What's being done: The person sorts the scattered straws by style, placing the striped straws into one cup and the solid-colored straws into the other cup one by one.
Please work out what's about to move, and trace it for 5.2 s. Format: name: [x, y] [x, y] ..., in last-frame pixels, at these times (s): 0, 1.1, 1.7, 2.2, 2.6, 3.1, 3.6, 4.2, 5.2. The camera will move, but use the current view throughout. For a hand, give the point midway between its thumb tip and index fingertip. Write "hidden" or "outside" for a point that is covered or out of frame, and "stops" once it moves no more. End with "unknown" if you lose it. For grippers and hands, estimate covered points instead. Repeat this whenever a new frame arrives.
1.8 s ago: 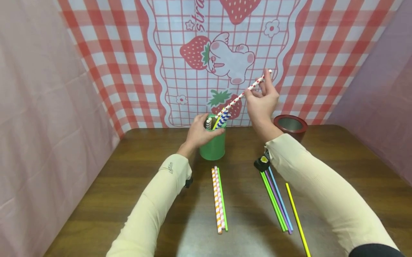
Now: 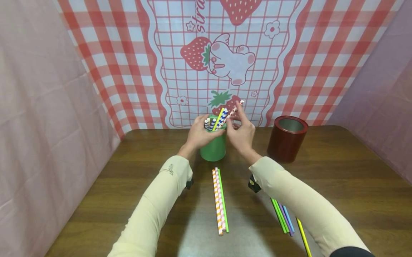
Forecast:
white straw with red dots: [230, 116] [222, 123] [221, 125] [221, 125] [221, 125] [221, 125] [221, 125] [221, 125] hidden
orange striped straw: [216, 203] [216, 203] [216, 203] [216, 203] [218, 202] [220, 202] [228, 198] [230, 192] [231, 147]
right hand: [236, 110] [223, 128] [225, 139] [216, 173] [220, 179] [218, 181] [223, 178] [228, 169] [238, 126]

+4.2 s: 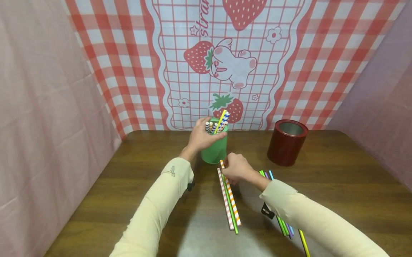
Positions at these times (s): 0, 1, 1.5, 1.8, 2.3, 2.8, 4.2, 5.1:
orange striped straw: [230, 193] [233, 149] [236, 118] [239, 111] [237, 107] [229, 118] [223, 126] [223, 126]
right hand: [229, 171] [240, 128] [250, 102] [254, 96] [251, 95] [238, 110] [231, 139] [223, 176]

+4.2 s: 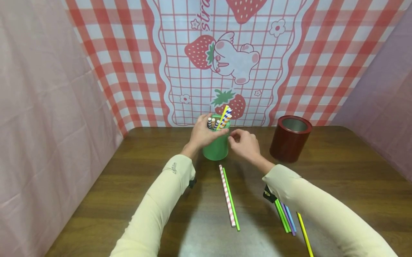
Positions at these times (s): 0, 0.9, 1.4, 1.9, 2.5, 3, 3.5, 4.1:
pink striped straw: [227, 196] [225, 196] [231, 192] [234, 187] [238, 165] [249, 135] [251, 107] [243, 94]
right hand: [233, 136] [224, 173] [225, 172] [231, 163] [243, 139] [257, 114] [268, 89] [262, 81]

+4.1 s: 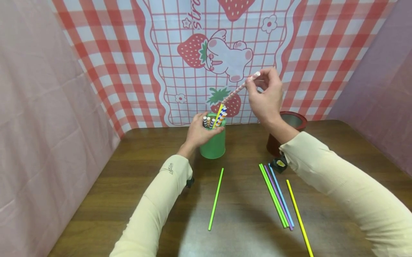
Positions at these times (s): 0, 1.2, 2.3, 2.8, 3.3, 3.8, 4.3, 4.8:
pink striped straw: [236, 92] [227, 113] [223, 118] [220, 120] stops
left hand: [219, 120] [219, 119] [219, 120] [220, 122] [220, 123] [220, 122] [211, 121] [208, 150]
right hand: [254, 78] [236, 109] [233, 112] [223, 120] [224, 120] [242, 118] [280, 115] [300, 115]

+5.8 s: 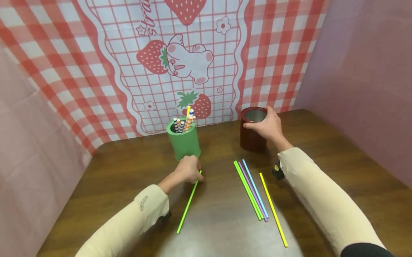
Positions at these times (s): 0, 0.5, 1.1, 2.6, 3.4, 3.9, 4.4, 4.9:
green straw: [190, 202] [195, 195] [225, 118] [245, 115] stops
yellow straw: [274, 210] [274, 210] [274, 210] [274, 210] [274, 210] [274, 210] [274, 210] [246, 203]
purple straw: [253, 191] [253, 191] [253, 191] [253, 191] [253, 191] [253, 191] [253, 191] [245, 188]
light blue straw: [256, 188] [256, 188] [256, 188] [256, 188] [256, 188] [256, 188] [256, 188] [248, 184]
left hand: [202, 177] [211, 166] [217, 93] [239, 100] [244, 108] [241, 115] [255, 162] [257, 167]

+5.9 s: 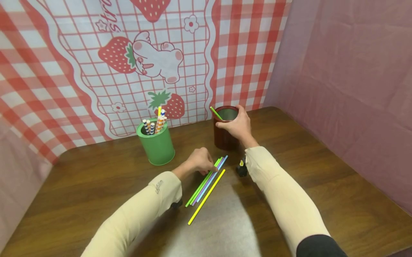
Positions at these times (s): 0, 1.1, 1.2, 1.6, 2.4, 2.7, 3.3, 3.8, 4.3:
yellow straw: [207, 197] [210, 198] [206, 196] [208, 188] [213, 121] [210, 93] [214, 100] [217, 112] [217, 113]
green straw: [202, 183] [196, 190] [195, 190] [201, 183] stops
green straw: [206, 181] [199, 190] [197, 191] [204, 182] stops
purple straw: [209, 182] [204, 188] [203, 188] [207, 182] stops
left hand: [219, 170] [224, 173] [224, 173] [228, 167] [217, 97] [207, 74] [211, 84] [216, 101] [218, 108]

